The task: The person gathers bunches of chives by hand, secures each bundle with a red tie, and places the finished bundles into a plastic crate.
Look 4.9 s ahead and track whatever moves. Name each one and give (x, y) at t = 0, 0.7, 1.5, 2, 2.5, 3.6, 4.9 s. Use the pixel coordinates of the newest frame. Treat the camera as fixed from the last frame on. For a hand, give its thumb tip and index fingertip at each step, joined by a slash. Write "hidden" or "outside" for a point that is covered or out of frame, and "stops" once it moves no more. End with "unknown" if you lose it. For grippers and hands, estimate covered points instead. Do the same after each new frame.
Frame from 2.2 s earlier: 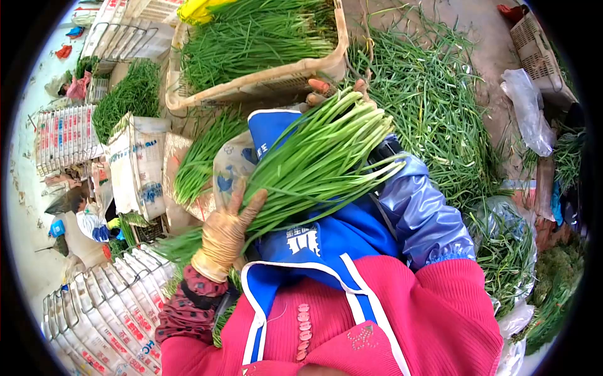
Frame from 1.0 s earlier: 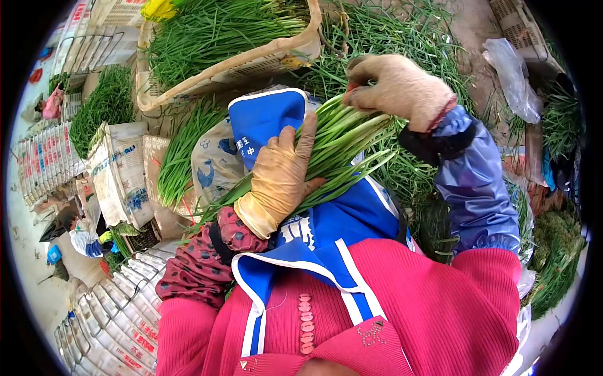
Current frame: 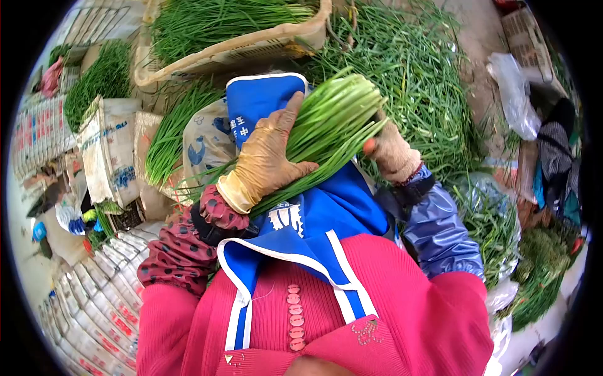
bunch of green chives: (316, 136) outside (170, 159) (159, 149) (154, 142) (161, 155) (164, 145)
left hand: (313, 171)/(300, 95) (246, 158)/(208, 105) (147, 144)/(170, 78) (127, 133)/(130, 106) (133, 150)/(138, 137) (146, 148)/(146, 146) (150, 146)/(149, 141)

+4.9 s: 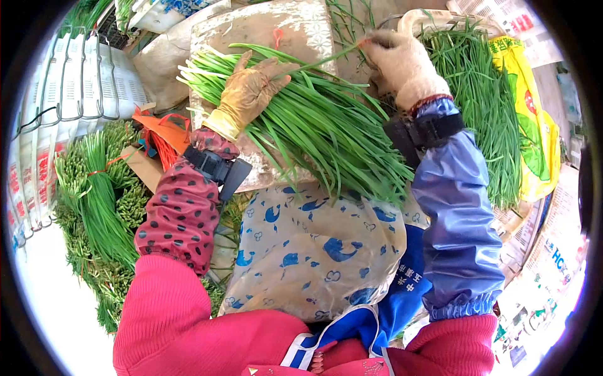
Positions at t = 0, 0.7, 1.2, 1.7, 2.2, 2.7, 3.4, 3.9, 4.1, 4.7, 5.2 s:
bunch of green chives: (301, 118) (293, 120) (274, 108) (277, 104) (305, 119) (295, 123) hidden hidden hidden (398, 186) (398, 186)
bunch of green chives: hidden hidden hidden hidden hidden hidden (469, 194) (464, 199) (480, 205) (487, 182) (494, 177)
single chive leaf: (325, 59) (304, 63) (268, 32) hidden hidden hidden hidden hidden hidden hidden hidden
left hand: (289, 83)/(294, 68) (291, 80)/(300, 67) (278, 66)/(286, 58) (208, 23)/(219, 28) outside (273, 67)/(283, 56) (455, 221)/(482, 223) (461, 216)/(466, 216) (479, 216)/(491, 208) (491, 185)/(500, 174) (497, 176)/(508, 163)
right hand: (361, 50)/(358, 42) (308, 75)/(310, 85) (286, 70)/(304, 64) (262, 134)/(284, 83) (280, 111)/(285, 83) (448, 196)/(457, 152) (459, 252)/(468, 234) (495, 247)/(504, 233) (512, 265)/(517, 256) (473, 252)/(477, 246) (477, 230)/(478, 222)

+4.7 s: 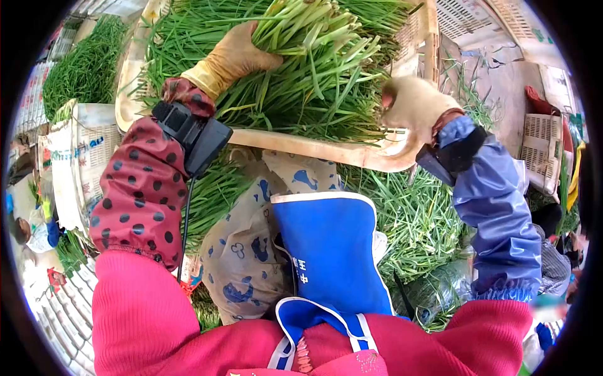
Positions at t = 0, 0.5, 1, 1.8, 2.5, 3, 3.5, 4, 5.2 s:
bunch of green chives: (292, 56) (283, 46) (261, 37) (249, 56) (248, 55) (248, 49) (264, 58) (272, 54) outside
left hand: (276, 62)/(279, 37) (262, 52)/(263, 22) (254, 52)/(257, 15) (257, 50)/(249, 22) (246, 47)/(245, 28) (253, 50)/(248, 14) (265, 79)/(268, 48) (333, 103)/(329, 82) (505, 353)/(542, 295)
right hand: (386, 121)/(391, 106) (339, 105)/(338, 95) (282, 40)/(284, 11) (284, 68)/(304, 38) (383, 70)/(386, 62) (275, 30)/(284, 7) (220, 41)/(248, 2) (251, 23)/(254, 11) unknown

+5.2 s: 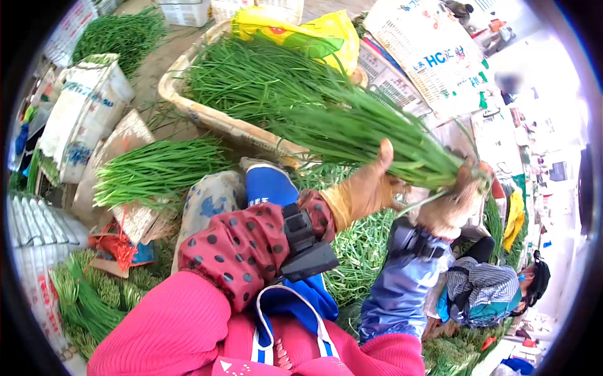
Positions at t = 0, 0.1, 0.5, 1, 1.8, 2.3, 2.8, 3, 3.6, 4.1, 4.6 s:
bunch of green chives: (377, 136) (359, 149) (317, 155) (345, 65) (282, 46) (297, 54) (291, 174) (304, 180) (322, 200) (297, 226) (296, 209)
left hand: (379, 147)/(410, 160) (367, 137)/(393, 142) (317, 138)/(341, 136) (356, 108)/(363, 79) (299, 78)/(302, 56) (292, 116)/(306, 119) (289, 152)/(322, 158) (291, 184)/(313, 177) (267, 253)/(279, 236) (242, 267)/(247, 257) (249, 252)/(264, 239)
right hand: (469, 170)/(476, 161) (444, 199)/(457, 189) (415, 245)/(395, 196) (353, 56)/(347, 42) (324, 62)/(324, 58) (298, 45)/(301, 31) (276, 198)/(273, 181) (281, 241)/(272, 222) (396, 221)/(363, 177) (393, 198)/(388, 195) (402, 220)/(400, 210)

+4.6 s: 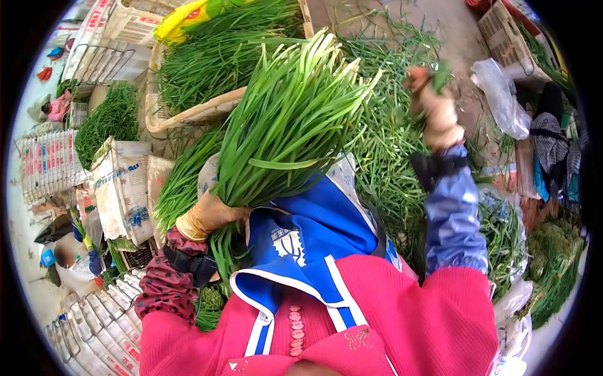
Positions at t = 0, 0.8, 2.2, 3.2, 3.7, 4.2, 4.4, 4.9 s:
bunch of green chives: (273, 141) (275, 138) (278, 182) (265, 178) (271, 178) (267, 180) (268, 178) (261, 189)
left hand: (250, 209)/(256, 189) (249, 208)/(255, 181) (230, 224)/(239, 199) (226, 228)/(247, 211) (228, 228)/(247, 210) (233, 226)/(248, 211) (234, 228)/(250, 211) (237, 240)/(249, 220)
right hand: (411, 82)/(405, 72) (354, 109)/(356, 68) (399, 83)/(399, 83) (403, 109)/(398, 114) (381, 149)/(372, 132) (383, 144)/(381, 136) (338, 134)/(344, 123) (367, 102)/(378, 95)

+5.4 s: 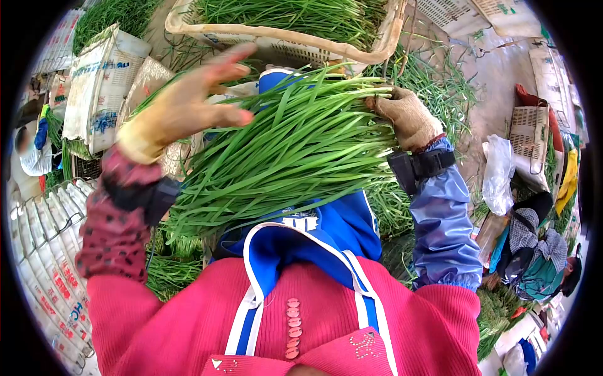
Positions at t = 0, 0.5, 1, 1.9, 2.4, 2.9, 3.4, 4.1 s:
bunch of green chives: (283, 155) (316, 154) (303, 162) (299, 153) (318, 152) (307, 150) (313, 151) (325, 158)
left hand: (249, 133)/(251, 57) (310, 156)/(297, 106) (295, 150)/(294, 120) (288, 147)/(275, 114) (282, 151)/(272, 116) (271, 135)/(272, 113) (285, 139)/(290, 120) (304, 162)/(316, 139)
right hand: (367, 97)/(361, 94) (475, 94)/(472, 91) (342, 122)/(341, 107) (341, 115)/(338, 109) (397, 98)/(401, 69) (345, 103)/(345, 90) (380, 77)/(383, 71) (353, 95)/(323, 87)

